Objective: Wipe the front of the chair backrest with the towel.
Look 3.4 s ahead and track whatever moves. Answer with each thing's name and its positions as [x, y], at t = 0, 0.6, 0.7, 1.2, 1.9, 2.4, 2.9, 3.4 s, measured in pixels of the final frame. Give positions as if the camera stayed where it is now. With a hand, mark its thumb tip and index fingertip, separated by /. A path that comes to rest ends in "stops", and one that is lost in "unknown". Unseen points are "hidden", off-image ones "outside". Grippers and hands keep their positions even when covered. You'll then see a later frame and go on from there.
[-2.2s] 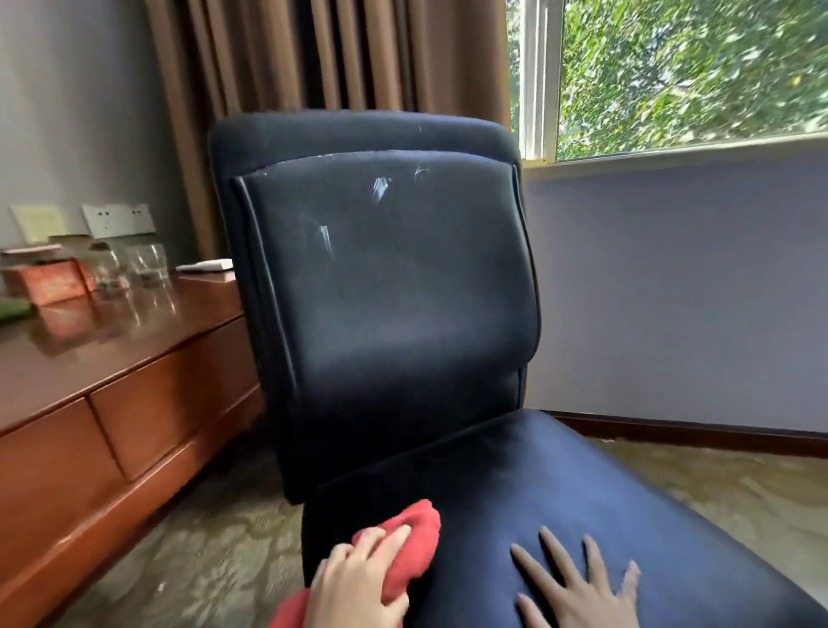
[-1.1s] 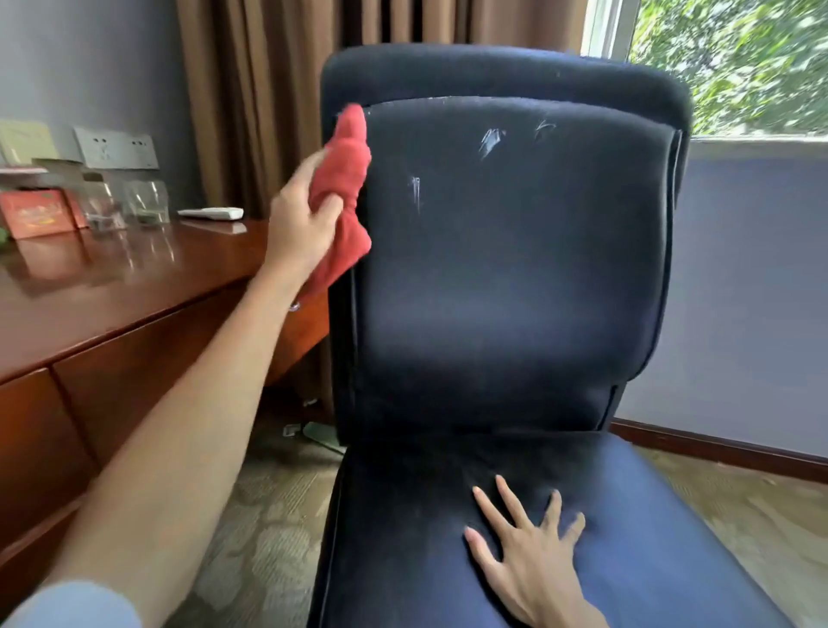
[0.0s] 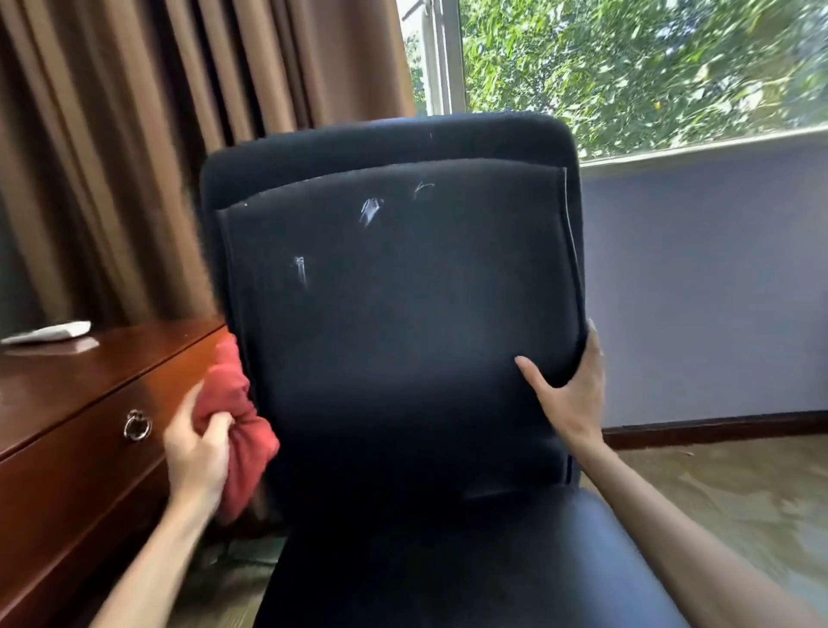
red towel: [235, 427] [248, 428] [241, 405] [371, 378] [311, 196] [341, 168] [401, 194] [246, 234]
left hand: [229, 416]/[231, 383] [237, 410]/[244, 388] [228, 383]/[234, 355] [386, 431]/[421, 391] [350, 202]/[349, 158] [380, 165]/[386, 134] [433, 206]/[453, 177] [295, 223]/[297, 198]
right hand: [522, 357]/[587, 322] [538, 366]/[594, 324] [535, 365]/[592, 323] [532, 335]/[561, 322] [536, 335]/[554, 320] [531, 341]/[556, 319] [533, 343]/[554, 322] [527, 343]/[549, 321]

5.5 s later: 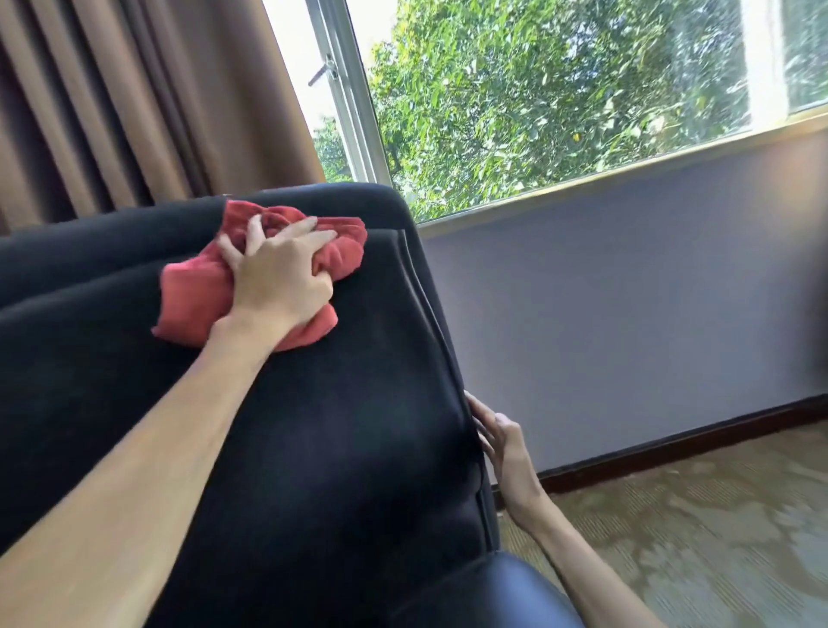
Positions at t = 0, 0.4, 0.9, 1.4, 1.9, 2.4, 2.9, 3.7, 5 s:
red towel: [261, 274] [323, 452] [262, 538] [60, 397] outside [3, 350] outside [25, 422] outside
left hand: [311, 274]/[332, 232] [360, 462]/[376, 461] [309, 578]/[340, 593] [119, 445]/[178, 377] outside [27, 348]/[50, 264] outside/[10, 327] [10, 423]/[19, 410] outside
right hand: [489, 412]/[460, 397] [446, 417]/[456, 397] [418, 426]/[446, 397] [358, 337]/[379, 294] [325, 362]/[334, 312] [349, 358]/[361, 307] [350, 359]/[363, 307] [375, 352]/[386, 301] [392, 352]/[400, 300]

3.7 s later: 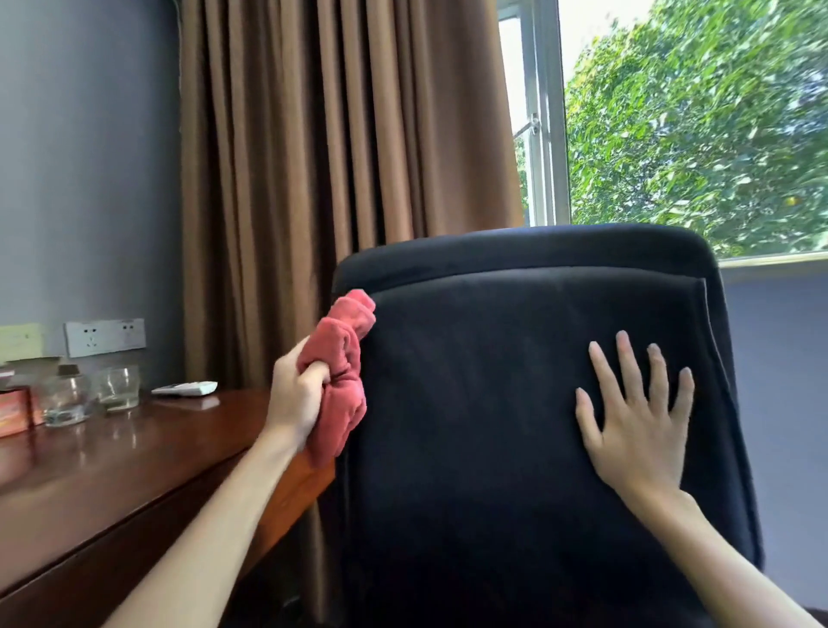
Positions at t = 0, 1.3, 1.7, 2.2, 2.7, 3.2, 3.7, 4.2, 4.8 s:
red towel: [336, 375] [376, 613] [445, 320] [575, 372] [770, 559] [780, 618] [731, 496] [628, 281] [652, 582]
left hand: [326, 374]/[338, 366] outside/[437, 621] [483, 313]/[468, 275] [603, 386]/[625, 332] outside/[825, 623] outside outside/[804, 552] [672, 301]/[685, 275] [691, 586]/[719, 596]
right hand: [589, 394]/[608, 348] [608, 399]/[626, 350] [620, 447]/[625, 392] outside/[693, 584] outside/[722, 616] outside outside/[698, 588] outside/[708, 595] outside

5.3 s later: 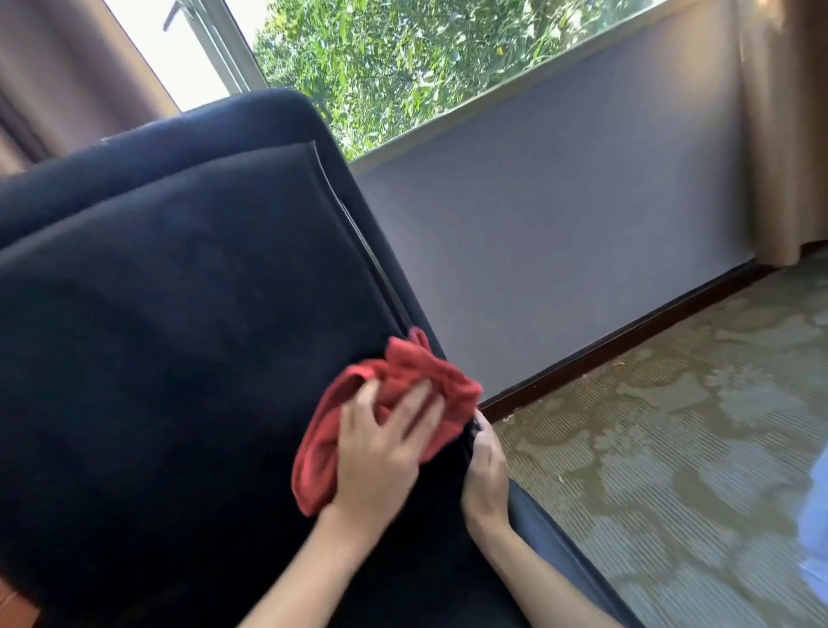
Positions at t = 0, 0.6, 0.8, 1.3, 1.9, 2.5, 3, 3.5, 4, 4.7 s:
red towel: [383, 418] [114, 543] [56, 305] [116, 223] [204, 200] [166, 213] outside outside outside [160, 216]
left hand: [420, 415]/[439, 390] [141, 533]/[164, 481] [114, 291]/[81, 232] [157, 203]/[129, 166] [245, 201]/[251, 171] [192, 205]/[196, 183] outside outside outside [201, 223]/[213, 179]
right hand: [483, 430]/[467, 407] [439, 435]/[447, 406] [392, 383]/[413, 342] [265, 195]/[262, 141] [241, 219]/[267, 183] [232, 247]/[252, 180] [229, 243]/[242, 166] [258, 245]/[261, 170] [244, 235]/[266, 170] [235, 240]/[285, 180]

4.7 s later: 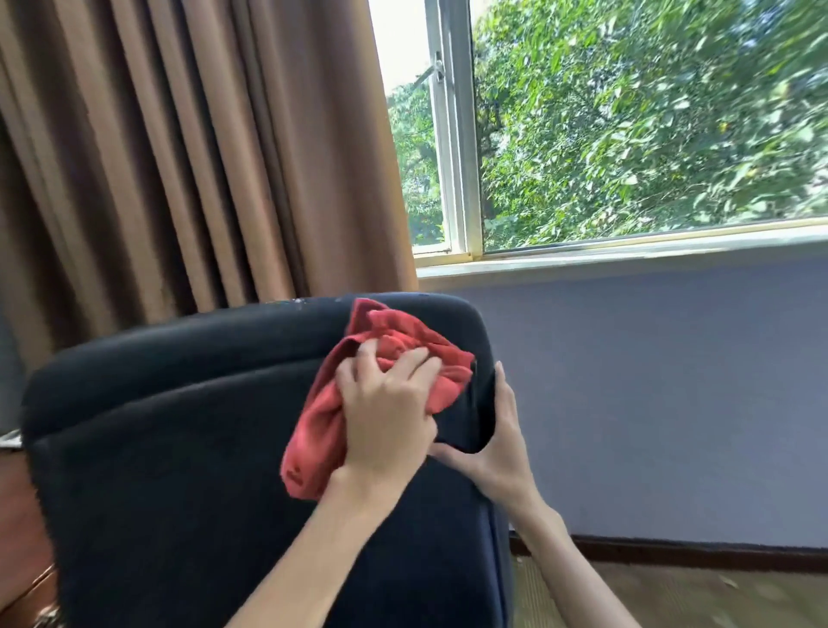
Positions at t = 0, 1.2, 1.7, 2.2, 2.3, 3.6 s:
red towel: [375, 392] [417, 433] [350, 443] [309, 582] [204, 536] outside
left hand: [405, 412]/[430, 369] [463, 463]/[482, 444] [360, 437]/[386, 397] [336, 585]/[359, 554] [232, 525]/[250, 483] outside/[81, 619]
right hand: [427, 441]/[486, 365] [499, 457]/[480, 417] [479, 420]/[476, 408] [444, 419]/[484, 402] [443, 420]/[486, 399] [350, 422]/[351, 367]

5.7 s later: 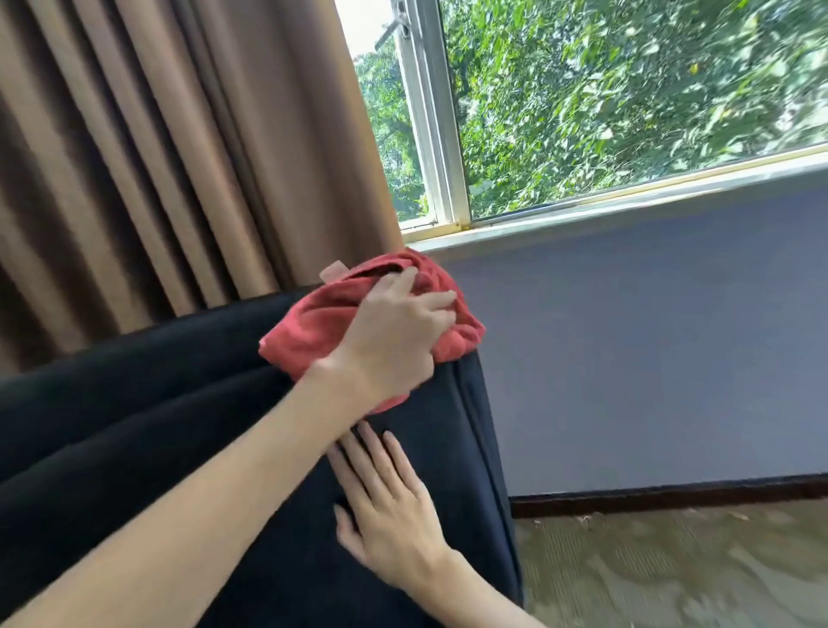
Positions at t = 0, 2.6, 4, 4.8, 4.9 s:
red towel: [373, 324] [98, 475] [35, 533] [260, 403] [361, 370]
left hand: [411, 337]/[434, 321] [141, 481]/[184, 430] [61, 514]/[97, 458] [329, 389]/[341, 375] [427, 374]/[432, 374]
right hand: [323, 492]/[328, 427] [306, 591]/[331, 509] [293, 600]/[341, 507] [401, 481]/[422, 426] [409, 483]/[430, 432]

